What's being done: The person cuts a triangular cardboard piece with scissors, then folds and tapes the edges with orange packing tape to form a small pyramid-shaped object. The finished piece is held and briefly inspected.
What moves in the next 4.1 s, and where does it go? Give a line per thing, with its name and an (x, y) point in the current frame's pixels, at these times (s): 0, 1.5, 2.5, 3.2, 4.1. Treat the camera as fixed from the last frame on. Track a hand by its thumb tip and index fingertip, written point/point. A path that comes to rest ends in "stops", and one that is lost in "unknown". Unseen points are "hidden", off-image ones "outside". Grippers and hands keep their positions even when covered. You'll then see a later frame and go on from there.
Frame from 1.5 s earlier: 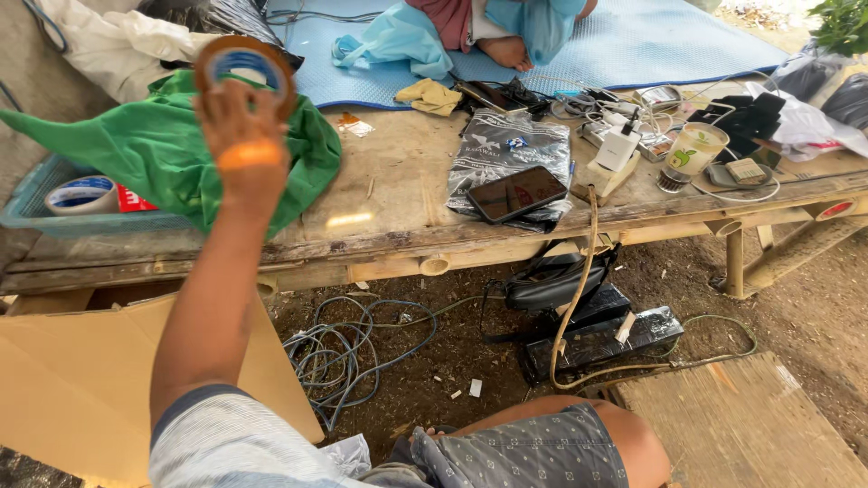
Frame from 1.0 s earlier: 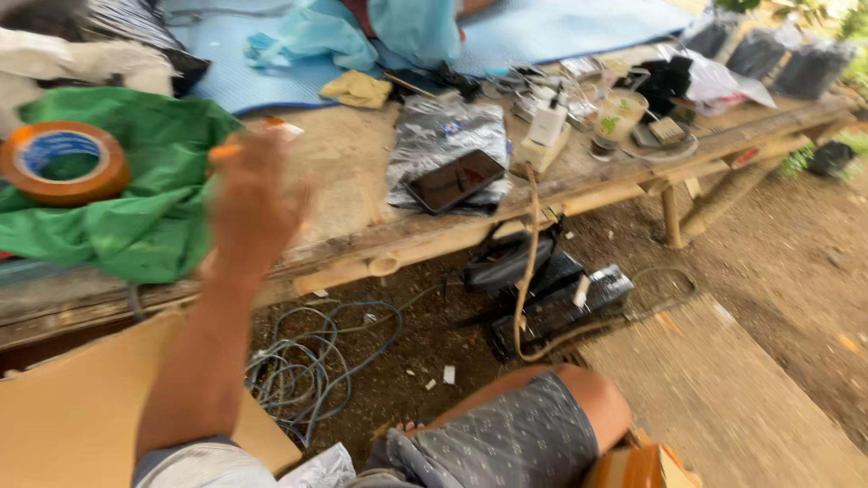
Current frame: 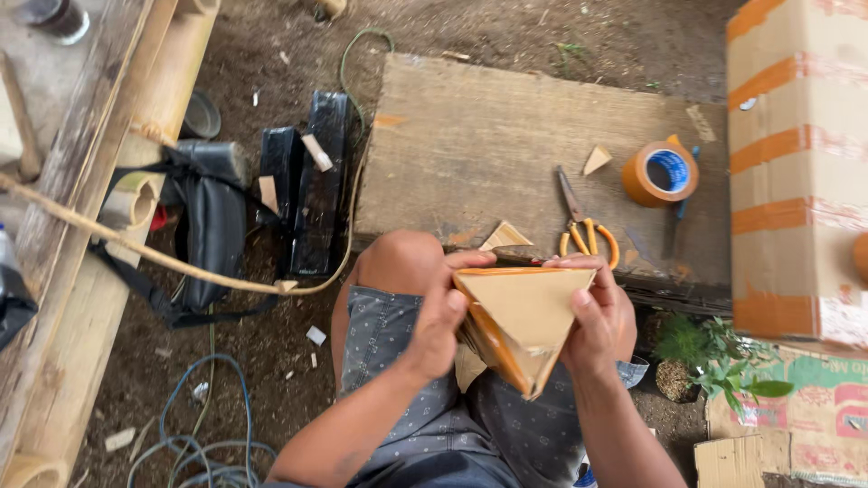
triangular cardboard package with orange tape: (519, 323) (471, 253) (477, 313) (464, 356) (518, 345)
left hand: (469, 297)/(472, 260) (509, 282)/(515, 236) (483, 339)/(495, 277) (483, 379)/(491, 375) (507, 374)/(509, 326)
right hand: (574, 294)/(564, 267) (522, 201)/(517, 201) (520, 231)/(522, 220) (500, 248)/(482, 253) (509, 267)/(502, 275)

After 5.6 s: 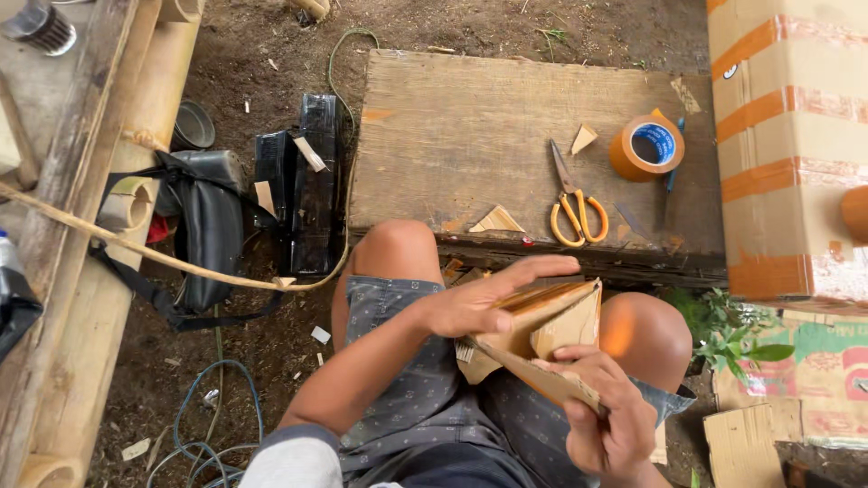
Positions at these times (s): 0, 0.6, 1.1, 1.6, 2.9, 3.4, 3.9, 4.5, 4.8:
triangular cardboard package with orange tape: (542, 339) (536, 344) (532, 345) (526, 341) hidden hidden (396, 282) (521, 314) (488, 283)
left hand: (507, 322)/(568, 265) (555, 326)/(588, 295) (532, 347)/(582, 284) (520, 326)/(555, 267) unknown
right hand: (575, 402)/(578, 371) (530, 394)/(553, 363) (541, 333)/(558, 332) (539, 298)/(528, 271) unknown

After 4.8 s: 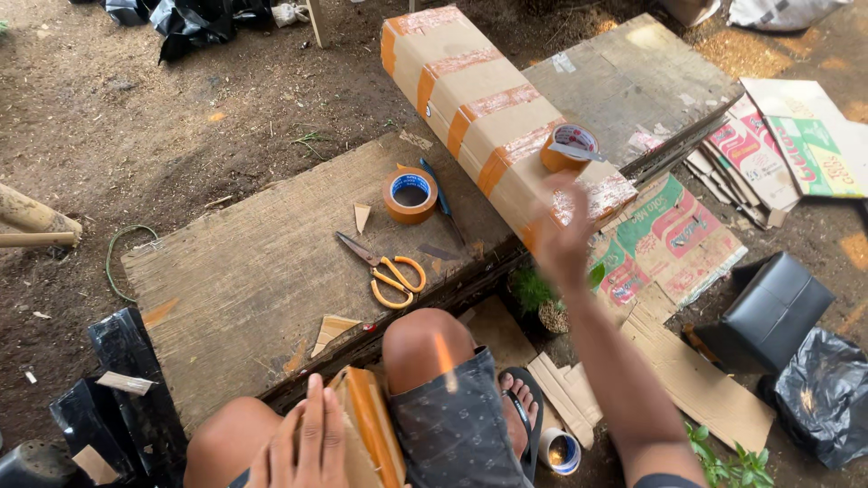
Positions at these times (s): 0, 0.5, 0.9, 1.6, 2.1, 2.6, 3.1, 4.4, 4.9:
triangular cardboard package with orange tape: (355, 431) (340, 428) (314, 447) (313, 445) (300, 469) (254, 474) (306, 455) (301, 472) (301, 438)
thin orange tape roll with white and red core: (568, 149) (563, 125) (557, 111) outside (475, 88) hidden hidden (542, 168) (542, 168)
left hand: (350, 429)/(321, 389) (309, 423)/(305, 386) (338, 449)/(289, 391) (302, 443)/(289, 398) outside/(274, 413) (253, 473)/(194, 419) outside outside/(223, 438) (270, 468)/(292, 356)
right hand: (538, 208)/(544, 197) (576, 99)/(619, 88) (550, 113)/(588, 99) outside (490, 57)/(508, 57) (472, 170)/(476, 147) (301, 394)/(284, 374) (323, 430)/(290, 406) (349, 425)/(336, 382)

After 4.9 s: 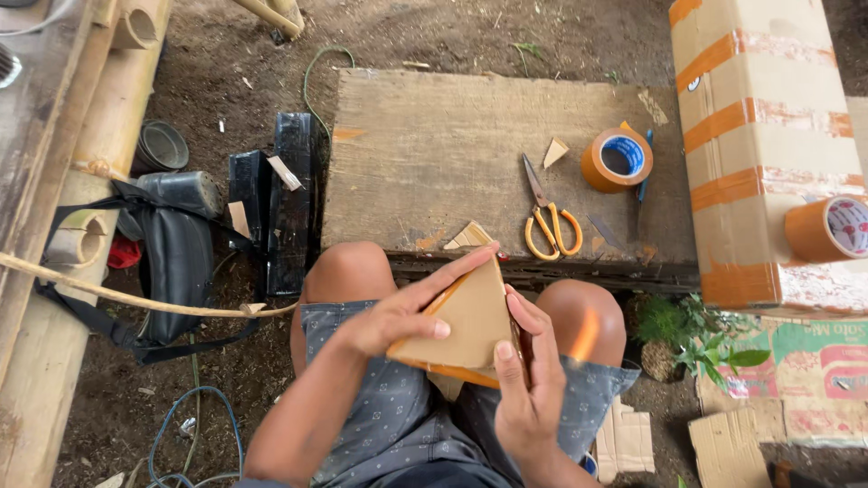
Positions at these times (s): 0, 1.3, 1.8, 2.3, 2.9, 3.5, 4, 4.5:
triangular cardboard package with orange tape: (464, 325) (436, 293) (440, 251) (434, 299) (491, 311) (445, 330) (465, 347) (465, 347)
orange tape roll with blue Coco Tape core: (617, 160) (617, 160) (617, 160) (617, 160) (587, 114) (465, 252) (440, 270) (411, 278)
left hand: (444, 335)/(488, 254) (463, 353)/(418, 269) (431, 268)/(430, 222) (438, 325)/(425, 290) (528, 350)/(486, 300) (411, 387)/(398, 342) (414, 301)/(384, 205) (366, 293)/(358, 264)
right hand: (505, 343)/(511, 300) (450, 298)/(451, 235) (452, 248)/(452, 214) (572, 150)/(569, 143) (575, 149)/(619, 104) (434, 289)/(474, 260) (429, 314)/(476, 263) (411, 320)/(432, 280)

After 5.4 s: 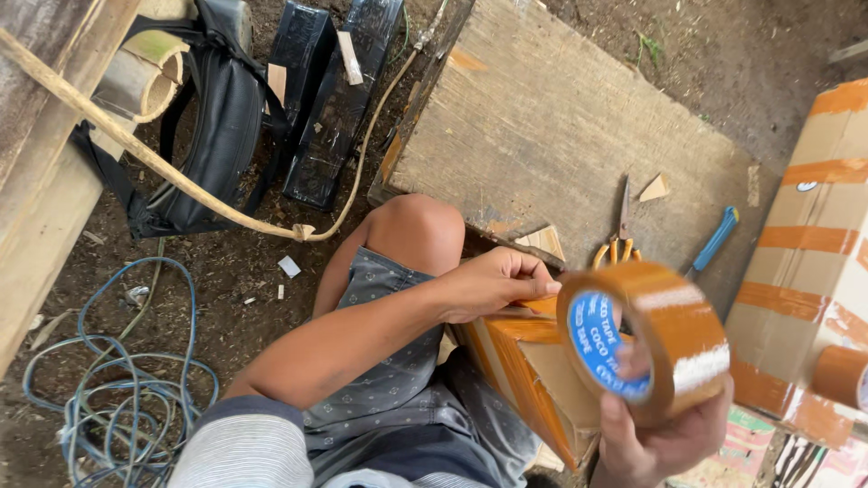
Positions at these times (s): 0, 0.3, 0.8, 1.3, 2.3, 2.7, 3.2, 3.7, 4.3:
triangular cardboard package with orange tape: (536, 380) (536, 380) (536, 380) (549, 357) (565, 448) (595, 463) (598, 462) (569, 421) (558, 413)
orange tape roll with blue Coco Tape core: (640, 342) (660, 394) (662, 329) (655, 392) outside outside outside (513, 479) outside
left hand: (555, 286)/(546, 298) (547, 287)/(535, 297) (556, 294)/(545, 301) (545, 279)/(577, 283) (556, 464)/(593, 390) outside/(650, 436) outside/(650, 441) (540, 483)/(605, 450) outside/(589, 462)
right hand: (610, 394)/(687, 346) (632, 454)/(679, 383) (662, 406)/(644, 342) (706, 443)/(651, 398) outside outside outside/(553, 482) (542, 478)/(515, 468) (575, 457)/(652, 430)

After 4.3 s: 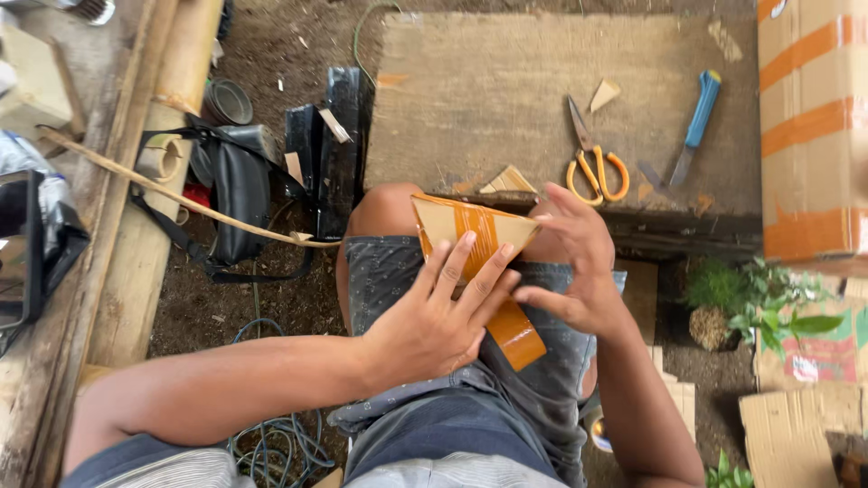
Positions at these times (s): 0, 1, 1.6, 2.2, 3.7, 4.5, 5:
triangular cardboard package with orange tape: (468, 244) (479, 212) (457, 174) (447, 173) (437, 174) (434, 183) (434, 183)
orange tape roll with blue Coco Tape core: (515, 339) (466, 310) (431, 271) (442, 267) (406, 310) (287, 293) (304, 188)
left hand: (479, 330)/(503, 271) (464, 260)/(465, 191) (431, 199)/(441, 142) (451, 319)/(421, 247) (408, 338)/(415, 278) (232, 272)/(318, 241) (243, 176)/(301, 137)
right hand: (515, 288)/(548, 221) (478, 259)/(499, 172) (514, 211)/(500, 165) (641, 176)/(653, 165) (435, 229)/(465, 171) (614, 130)/(637, 116) (429, 217)/(415, 113)

